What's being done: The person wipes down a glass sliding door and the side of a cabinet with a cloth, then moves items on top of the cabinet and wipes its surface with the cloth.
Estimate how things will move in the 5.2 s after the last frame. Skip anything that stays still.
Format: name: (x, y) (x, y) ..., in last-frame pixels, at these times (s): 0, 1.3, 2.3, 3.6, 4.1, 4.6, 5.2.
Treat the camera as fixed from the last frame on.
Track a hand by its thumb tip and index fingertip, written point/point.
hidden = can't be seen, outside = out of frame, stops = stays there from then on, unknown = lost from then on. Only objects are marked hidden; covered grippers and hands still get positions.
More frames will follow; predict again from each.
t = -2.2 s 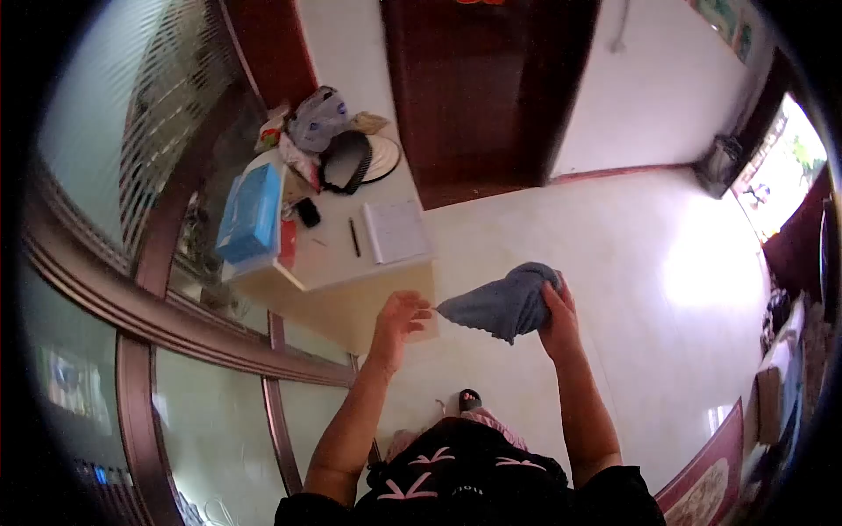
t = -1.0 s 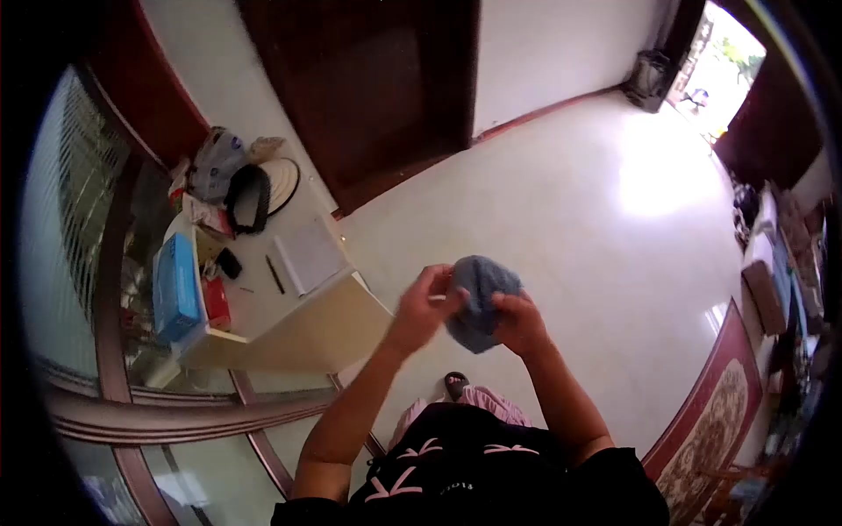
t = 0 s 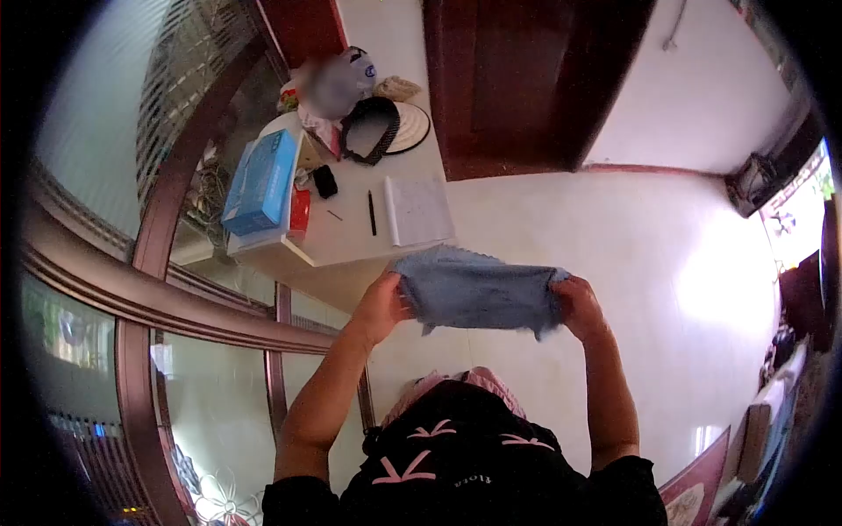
blue-grey cloth: (479, 292) (383, 310) (454, 269) (324, 234) (304, 224) (318, 249) (321, 168)
blue glove box: (261, 183) (261, 183) (261, 183) (256, 183) (262, 187) (276, 210) (260, 275)
left hand: (398, 264)/(421, 267) (352, 277)/(351, 264) (384, 236)/(371, 246) (257, 202)/(223, 190) (259, 217)/(226, 218) (265, 255)/(276, 254) (255, 333)/(254, 318)
right hand: (557, 283)/(546, 286) (443, 312)/(440, 294) (532, 223)/(505, 230) (323, 214)/(319, 199) (279, 183)/(279, 207) (294, 208)/(305, 221) (324, 161)/(319, 147)

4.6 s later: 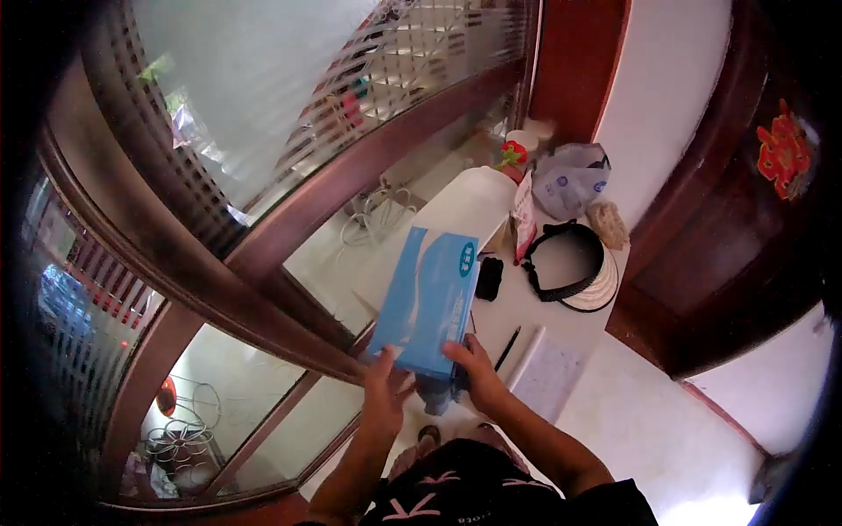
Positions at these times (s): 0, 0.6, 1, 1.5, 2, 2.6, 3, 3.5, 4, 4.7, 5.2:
blue-grey cloth: (438, 391) (504, 311) (427, 262) (469, 210) (469, 235) (470, 274) (510, 159) (476, 199) (504, 176) (500, 210) (459, 209)
blue glove box: (428, 301) (365, 345) (340, 362) (396, 331) (428, 252) (416, 248) (421, 251) (431, 246) (427, 234) (427, 234) (408, 245)
left hand: (384, 350)/(394, 344) (320, 406)/(328, 380) (296, 427)/(307, 395) (344, 396)/(351, 363) (358, 301)/(372, 287) (365, 258)/(377, 257) (372, 269)/(365, 277) (394, 281)/(363, 256) (463, 270)/(451, 235) (429, 274)/(435, 233) (399, 286)/(375, 260)
right hand: (448, 342)/(446, 338) (512, 309)/(518, 283) (420, 278)/(409, 265) (440, 209)/(452, 186) (405, 280)/(411, 253) (474, 273)/(475, 254) (512, 163)/(517, 155) (461, 188)/(463, 185) (480, 181)/(479, 168) (486, 221)/(486, 205) (452, 215)/(455, 201)

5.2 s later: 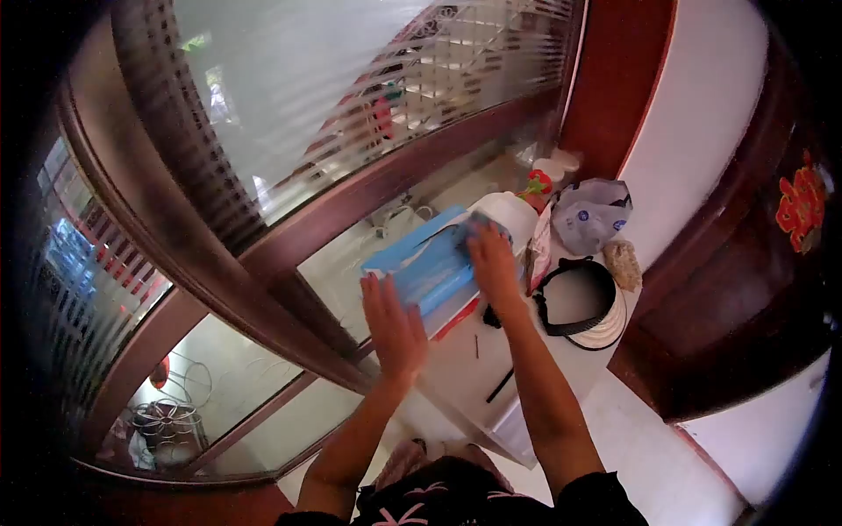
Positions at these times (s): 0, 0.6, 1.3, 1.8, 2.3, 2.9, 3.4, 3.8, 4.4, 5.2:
blue-grey cloth: (479, 235) (446, 179) (367, 357) (407, 351) (448, 361) (485, 315) (493, 305) (494, 326) (501, 295) (486, 336)
red tissue pack: (457, 317) (457, 317) (457, 317) (457, 317) (457, 317) (457, 317) (457, 317) (459, 314) (471, 315) (418, 236)
small black case: (492, 316) (492, 316) (492, 316) (492, 316) (492, 316) (514, 292) (523, 279) stops
small thin stick: (476, 346) (476, 346) (476, 346) (476, 346) (487, 350) (501, 331) (512, 315) (521, 301) stops
left hand: (411, 305)/(390, 277) (385, 301)/(367, 283) (336, 366)/(354, 342) (423, 366)/(396, 345) (455, 385)/(455, 361) (496, 334)/(493, 309) (496, 323)/(495, 299) (465, 341)/(466, 308) (462, 340)/(470, 321) (491, 331)/(494, 301)
right hand: (471, 241)/(476, 227) (427, 207)/(432, 200) (369, 395)/(358, 365) (463, 375)/(462, 365) (494, 361)/(500, 356) (518, 323)/(519, 305) (526, 321)/(529, 309) (486, 349)/(484, 333) (484, 322)/(491, 306) (465, 361)/(463, 342)

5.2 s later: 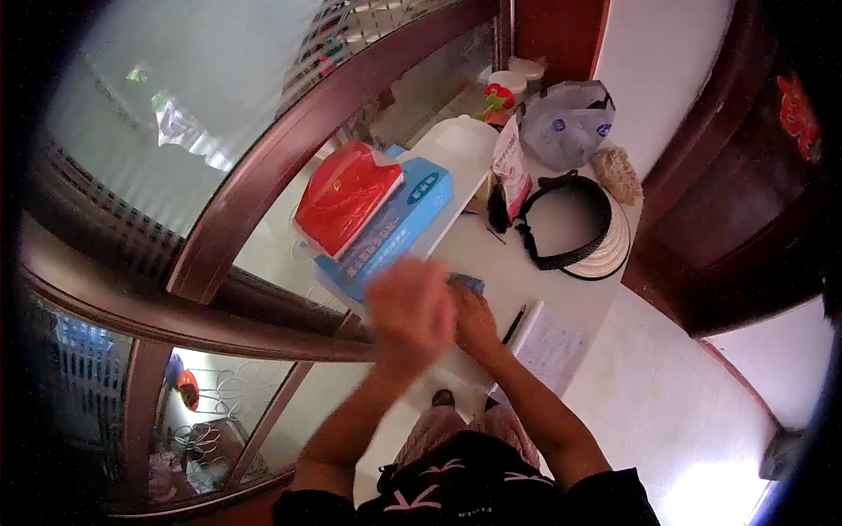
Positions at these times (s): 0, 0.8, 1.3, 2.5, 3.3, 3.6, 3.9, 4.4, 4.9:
blue-grey cloth: (466, 285) (435, 276) (458, 281) (515, 273) (522, 302) (523, 286) (524, 337) (516, 358) (562, 308)
white notepad: (546, 351) (546, 351) (546, 351) (460, 307) (452, 296) stops
left hand: (444, 295)/(437, 260) (437, 289)/(412, 283) (461, 343)/(450, 327) (425, 305)/(419, 293) (532, 335)/(531, 306) (538, 328)/(547, 293) (523, 386)/(541, 357) (505, 393)/(516, 374) (562, 339)/(572, 319)
right hand: (446, 318)/(441, 297) (427, 316)/(414, 290) (478, 299)/(467, 274) (529, 294)/(521, 275) (575, 264)/(596, 238) (530, 304)/(535, 285) (525, 363)/(538, 344) (511, 387)/(528, 371) (565, 336)/(579, 319)

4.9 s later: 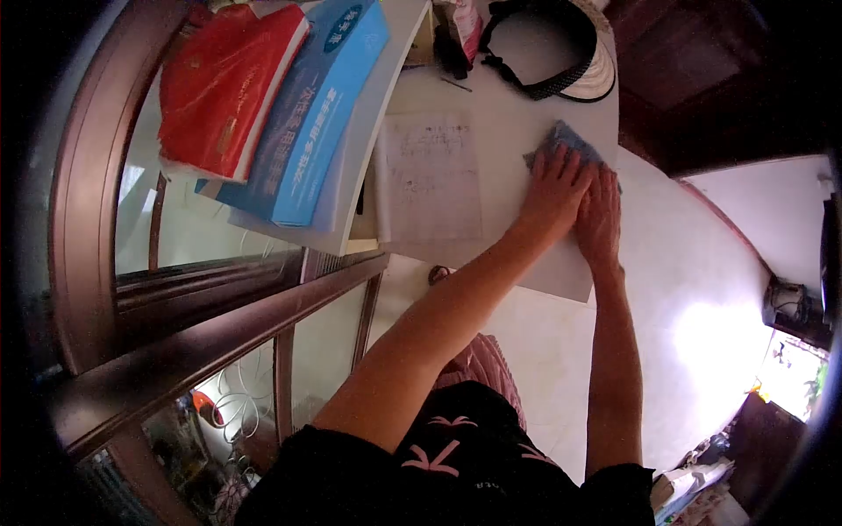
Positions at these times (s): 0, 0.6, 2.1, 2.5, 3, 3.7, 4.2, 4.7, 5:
blue-grey cloth: (568, 155) (508, 266) (542, 238) (554, 193) (566, 204) (563, 193) (563, 195) (566, 167) (542, 108)
black and straw sun visor: (547, 50) (547, 50) (547, 50) (547, 50) (553, 47) outside outside outside outside
left hand: (580, 193)/(586, 166) (499, 314)/(503, 288) (545, 287)/(558, 253) (565, 219)/(570, 188) (591, 105)/(580, 64) (608, 23)/(604, 14) outside outside (514, 51)/(528, 35)
right hand: (582, 189)/(590, 166) (511, 307)/(524, 271) (549, 272)/(572, 243) (566, 207)/(582, 175) (566, 204)/(581, 168) (571, 205)/(581, 165) (568, 207)/(569, 175) (567, 173)/(564, 144) (543, 111)/(536, 83)

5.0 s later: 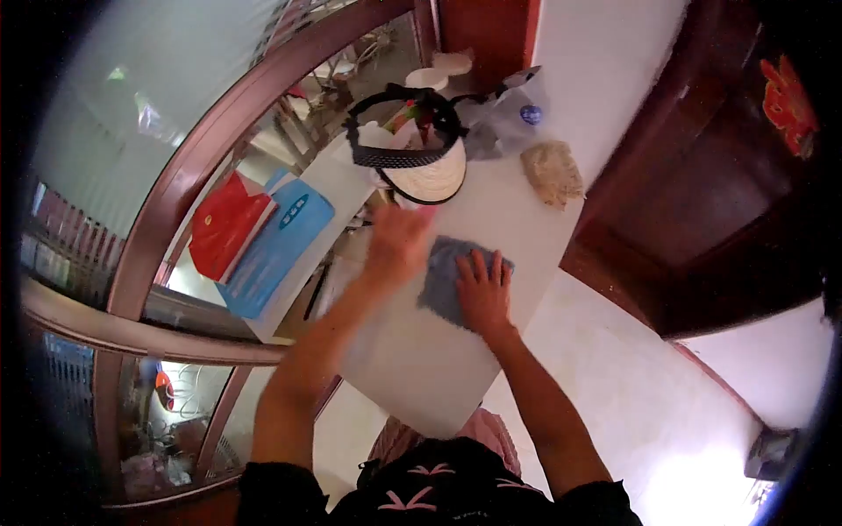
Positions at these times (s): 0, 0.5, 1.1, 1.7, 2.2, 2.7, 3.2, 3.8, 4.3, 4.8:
blue-grey cloth: (460, 281) (455, 267) (437, 357) (503, 253) (501, 190) (492, 162) (489, 146) (503, 208) (531, 161) (538, 140)
grey plastic bag: (503, 117) (503, 117) (503, 117) (503, 117) (501, 118) (490, 107) stops
beige patterned pouch: (553, 172) (553, 172) (553, 172) (553, 172) (553, 172) (553, 172) (553, 172) (552, 164) (508, 133) (493, 135)
left hand: (418, 239)/(428, 229) (399, 339)/(401, 325) (449, 376)/(437, 343) (531, 262)/(509, 226) (519, 187)/(497, 163) (501, 151)/(480, 137) (501, 157)/(494, 142) (558, 191)/(565, 175) (503, 149)/(497, 136) (512, 155)/(502, 138)
right hand: (461, 284)/(462, 258) (449, 279)/(457, 250) (446, 367)/(440, 343) (536, 215)/(529, 212) (519, 140)/(529, 133) (505, 120)/(503, 118) (491, 162)/(490, 142) (514, 239)/(511, 218) (530, 178)/(533, 160) (538, 156)/(544, 143)

